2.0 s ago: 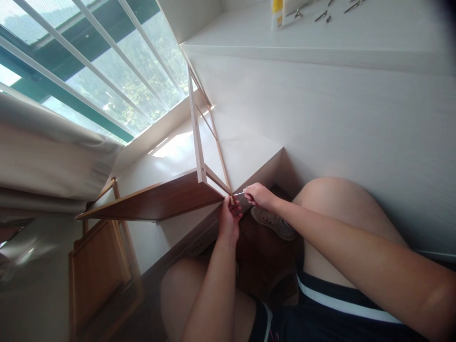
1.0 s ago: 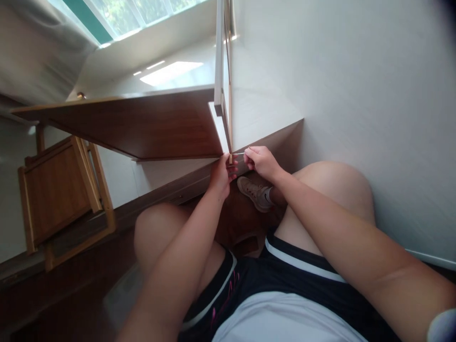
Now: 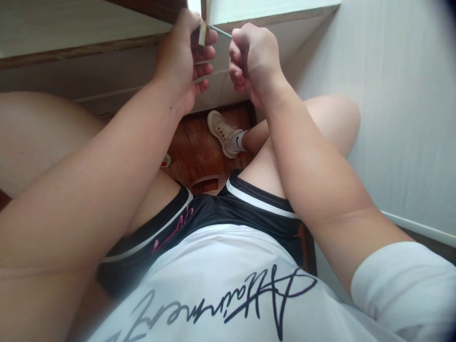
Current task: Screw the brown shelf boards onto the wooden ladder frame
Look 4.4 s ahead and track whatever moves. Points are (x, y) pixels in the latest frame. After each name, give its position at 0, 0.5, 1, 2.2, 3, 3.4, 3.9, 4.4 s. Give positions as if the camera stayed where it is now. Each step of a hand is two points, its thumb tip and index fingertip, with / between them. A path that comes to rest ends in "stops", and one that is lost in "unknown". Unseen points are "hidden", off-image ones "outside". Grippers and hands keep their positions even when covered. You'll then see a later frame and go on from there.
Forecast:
left hand: (197, 12)/(219, 39) (198, 14)/(218, 39) (201, 14)/(213, 31) (200, 17)/(215, 35) (198, 18)/(219, 39) (197, 18)/(218, 39) (199, 18)/(219, 38) (202, 14)/(212, 30)

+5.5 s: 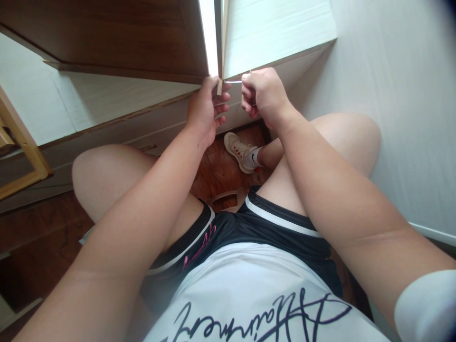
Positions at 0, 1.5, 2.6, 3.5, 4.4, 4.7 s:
right hand: (242, 79)/(250, 96) (238, 72)/(245, 94) (240, 75)/(245, 98) (241, 81)/(242, 101) (241, 76)/(250, 94) (240, 75)/(249, 96)

